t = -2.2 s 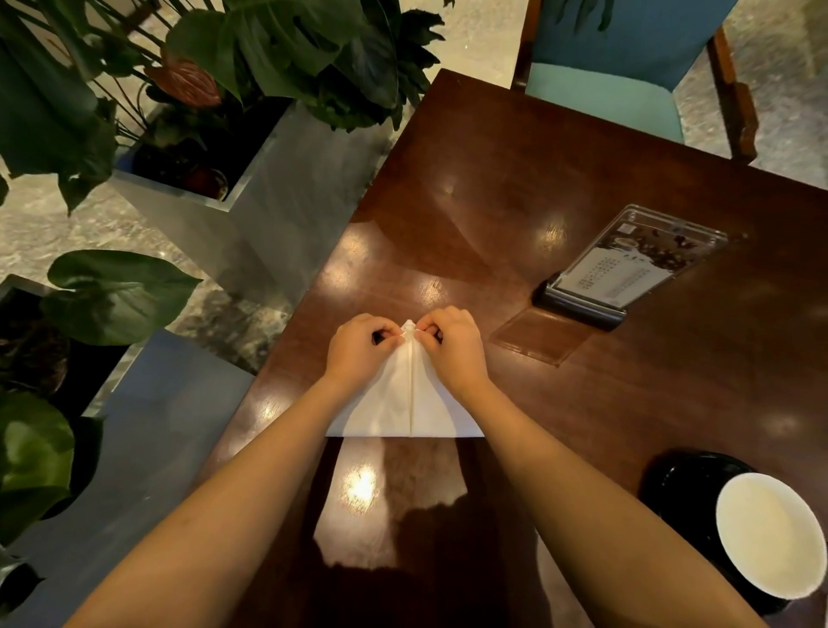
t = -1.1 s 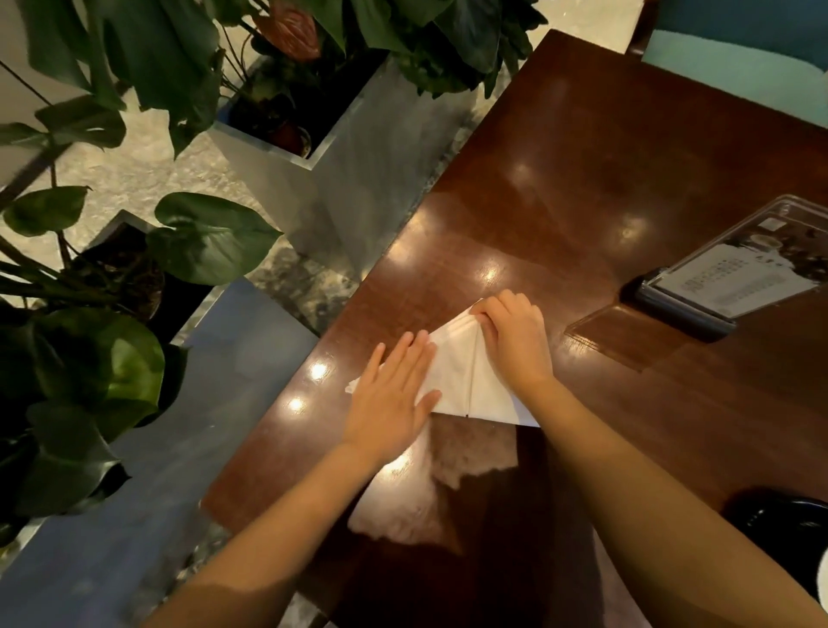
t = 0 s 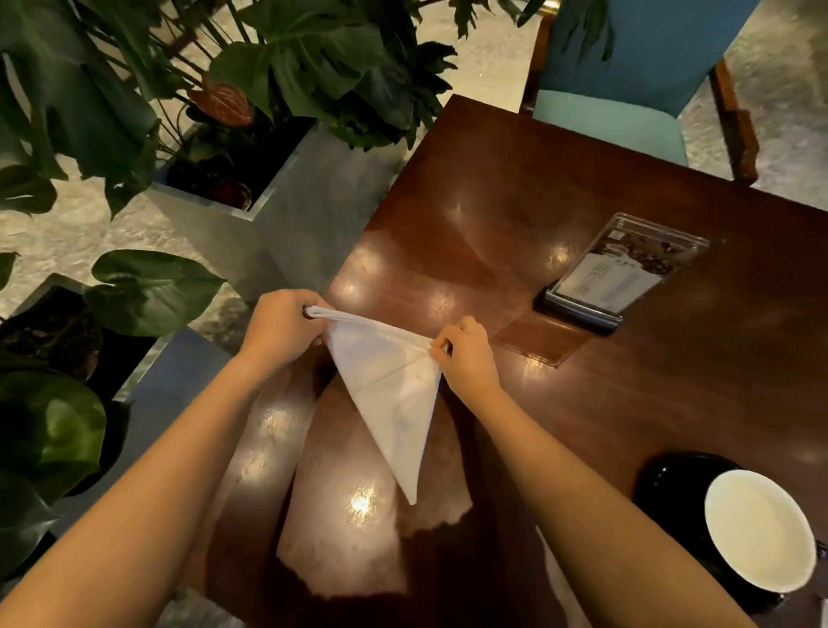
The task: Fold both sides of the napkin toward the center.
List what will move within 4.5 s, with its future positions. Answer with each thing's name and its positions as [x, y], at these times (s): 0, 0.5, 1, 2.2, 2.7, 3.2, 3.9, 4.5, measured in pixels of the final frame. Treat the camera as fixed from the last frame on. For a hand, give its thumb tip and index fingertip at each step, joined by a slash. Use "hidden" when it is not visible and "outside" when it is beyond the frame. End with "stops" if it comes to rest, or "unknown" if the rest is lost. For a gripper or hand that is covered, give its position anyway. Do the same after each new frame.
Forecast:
white cloth napkin: [392, 386] [392, 392] [390, 391] [399, 391] [411, 398] [407, 397] [410, 400] [436, 433]
left hand: [321, 323]/[331, 327] [360, 363]/[365, 358] [368, 465]/[364, 455] [371, 439]/[355, 423] [375, 445]/[372, 432] [366, 427]/[384, 414] [374, 414]/[376, 411] [379, 441]/[391, 445]
right hand: [440, 347]/[439, 353] [445, 347]/[439, 348] [458, 372]/[455, 370] [486, 363]/[468, 365] [464, 391]/[465, 379] [413, 389]/[420, 372] [438, 381]/[443, 382] [448, 371]/[433, 373]

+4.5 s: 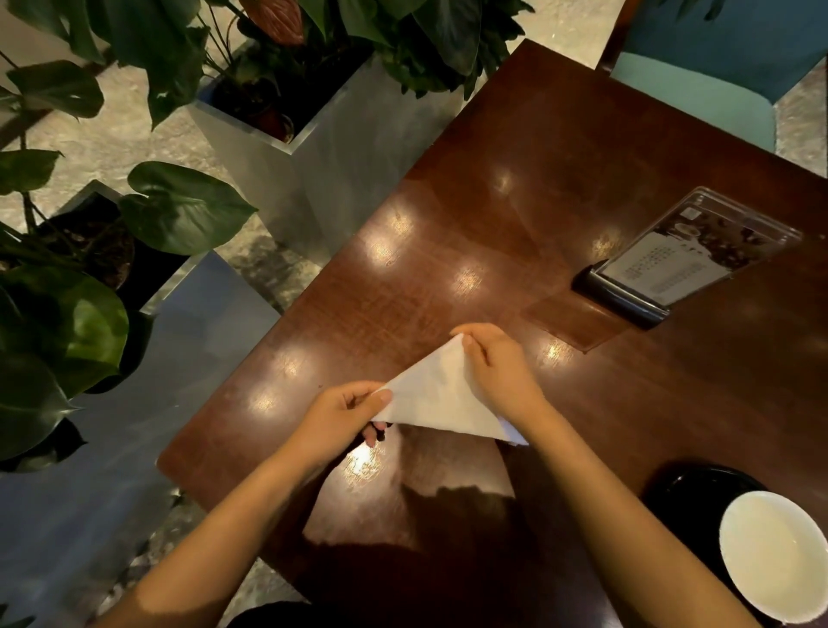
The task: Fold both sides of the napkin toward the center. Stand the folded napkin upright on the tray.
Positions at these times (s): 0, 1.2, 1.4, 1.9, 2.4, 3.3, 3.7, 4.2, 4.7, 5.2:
white cloth napkin: [446, 396] [411, 406] [455, 407] [434, 404] [439, 410] [456, 393] [455, 392] [505, 361] [557, 394] [634, 448]
left hand: [388, 393]/[399, 400] [491, 390]/[480, 365] [467, 401]/[460, 359] [376, 396]/[381, 359] [457, 383]/[441, 378] [442, 404]/[431, 412] [414, 395]/[390, 418] [435, 344]/[437, 339] [551, 431]/[549, 384] [621, 487]/[631, 439]
right hand: [470, 336]/[453, 336] [486, 403]/[508, 366] [497, 391]/[509, 364] [492, 394]/[504, 365] [478, 399]/[501, 357] [500, 403]/[503, 446] [499, 404]/[501, 446] [526, 401]/[514, 406] [612, 442]/[624, 385] [648, 443]/[649, 429]

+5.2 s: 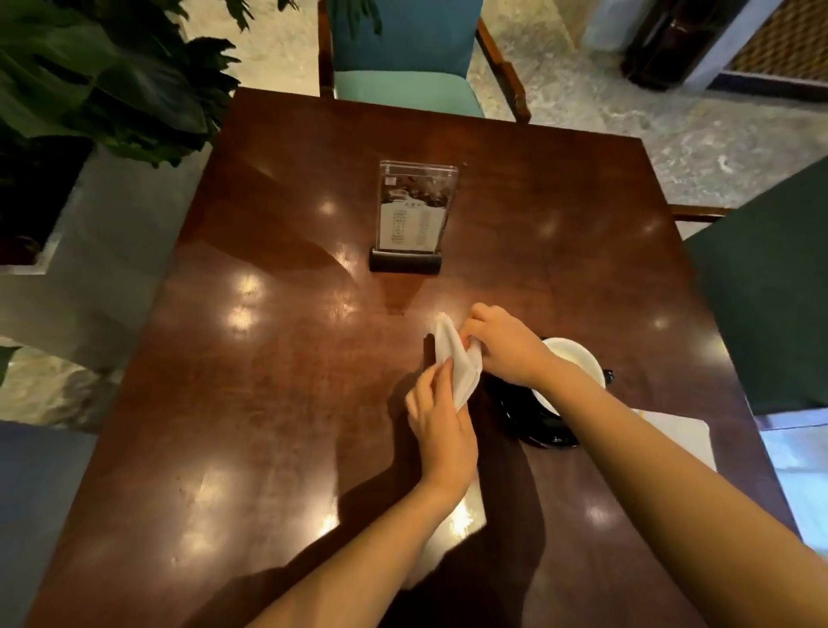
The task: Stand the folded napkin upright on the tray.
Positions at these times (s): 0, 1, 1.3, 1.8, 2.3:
white cloth napkin: [457, 363] [452, 390] [445, 390] [438, 389] [429, 389]
left hand: [459, 396]/[448, 358] [451, 454]/[444, 448] [444, 448]/[446, 452] [439, 458]/[435, 459] [431, 455]/[426, 455]
right hand: [465, 353]/[463, 343] [437, 318]/[451, 331] [406, 336]/[422, 337] [439, 321]/[429, 326] [455, 346]/[443, 341]

